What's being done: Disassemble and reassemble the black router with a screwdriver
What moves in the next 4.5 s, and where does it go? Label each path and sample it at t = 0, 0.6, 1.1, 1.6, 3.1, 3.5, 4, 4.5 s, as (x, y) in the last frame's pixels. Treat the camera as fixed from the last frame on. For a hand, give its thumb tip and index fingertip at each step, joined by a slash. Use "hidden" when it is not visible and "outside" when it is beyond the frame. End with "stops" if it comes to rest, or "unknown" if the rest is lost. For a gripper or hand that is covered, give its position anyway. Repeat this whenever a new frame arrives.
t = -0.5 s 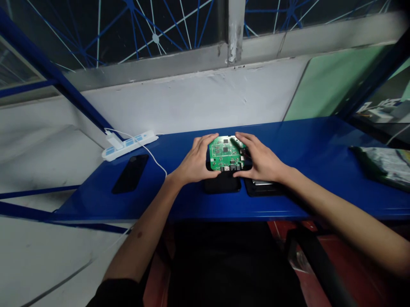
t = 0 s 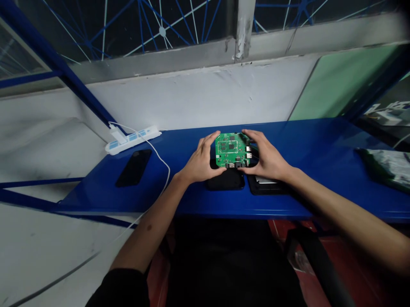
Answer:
left hand: (225, 168)/(220, 132) (225, 169)/(220, 134) (225, 168)/(222, 133) (231, 169)/(231, 137) (229, 164)/(215, 130) (225, 166)/(222, 133) stops

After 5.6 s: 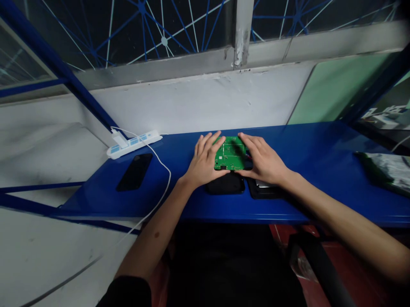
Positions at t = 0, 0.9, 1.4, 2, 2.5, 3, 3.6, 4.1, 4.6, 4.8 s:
left hand: (228, 170)/(225, 137) (240, 184)/(218, 132) (230, 168)/(209, 129) (227, 169)/(220, 135) (226, 173)/(223, 139) (229, 177)/(224, 140) stops
right hand: (236, 174)/(241, 133) (233, 185)/(237, 136) (240, 172)/(247, 128) (240, 173)/(244, 131) (242, 175)/(241, 134) (239, 180)/(239, 137) (239, 179)/(239, 137) (240, 182)/(237, 139) stops

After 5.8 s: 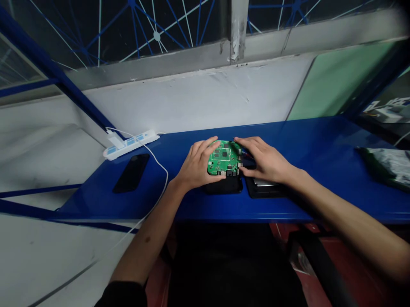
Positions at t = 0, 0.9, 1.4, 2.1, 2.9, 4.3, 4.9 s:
green circuit board: (224, 159) (220, 174) (223, 176) (223, 176) (224, 178) (221, 181) (221, 181)
left hand: (226, 177)/(222, 142) (219, 199)/(209, 155) (219, 199)/(211, 158) (220, 200)/(211, 160) (220, 200)/(214, 163) (221, 200)/(216, 172) (221, 200)/(214, 175)
right hand: (242, 166)/(234, 139) (239, 181)/(232, 158) (240, 182)/(231, 158) (237, 182)/(228, 156) (236, 179)/(227, 160) (268, 183)/(256, 160) (286, 199)/(272, 162)

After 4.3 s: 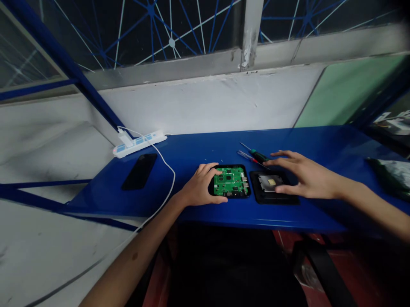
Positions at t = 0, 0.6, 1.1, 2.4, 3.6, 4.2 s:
black router cover with label: (274, 187) (274, 187) (274, 187) (235, 159) (230, 160) (231, 159)
left hand: (227, 203)/(222, 176) (227, 204)/(221, 178) (228, 204)/(221, 178) (227, 199)/(217, 165) (231, 180)/(222, 139) (230, 178)/(225, 139)
right hand: (275, 190)/(264, 165) (294, 207)/(280, 168) (293, 208)/(280, 169) (244, 180)/(250, 132) (240, 182)/(242, 139) (240, 180)/(246, 136)

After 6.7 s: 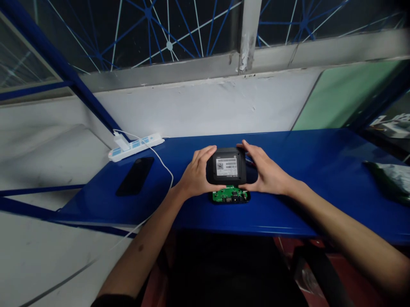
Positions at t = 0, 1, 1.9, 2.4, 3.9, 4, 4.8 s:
black router cover with label: (228, 166) (230, 166) (231, 182) stops
left hand: (224, 185)/(217, 147) (229, 184)/(219, 156) (226, 205)/(222, 164) (228, 211)/(224, 167) (225, 205)/(226, 171) stops
right hand: (241, 187)/(244, 141) (237, 184)/(244, 141) (239, 206)/(231, 156) stops

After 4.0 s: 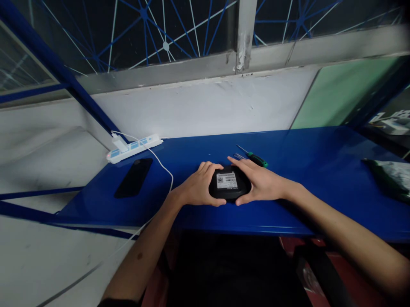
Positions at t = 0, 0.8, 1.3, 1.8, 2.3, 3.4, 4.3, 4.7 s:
right hand: (238, 206)/(229, 157) (239, 207)/(229, 158) (239, 208)/(229, 158) (239, 208)/(229, 158) (239, 207)/(229, 159) (238, 203)/(228, 160) (237, 202)/(227, 167) (245, 160)/(242, 154)

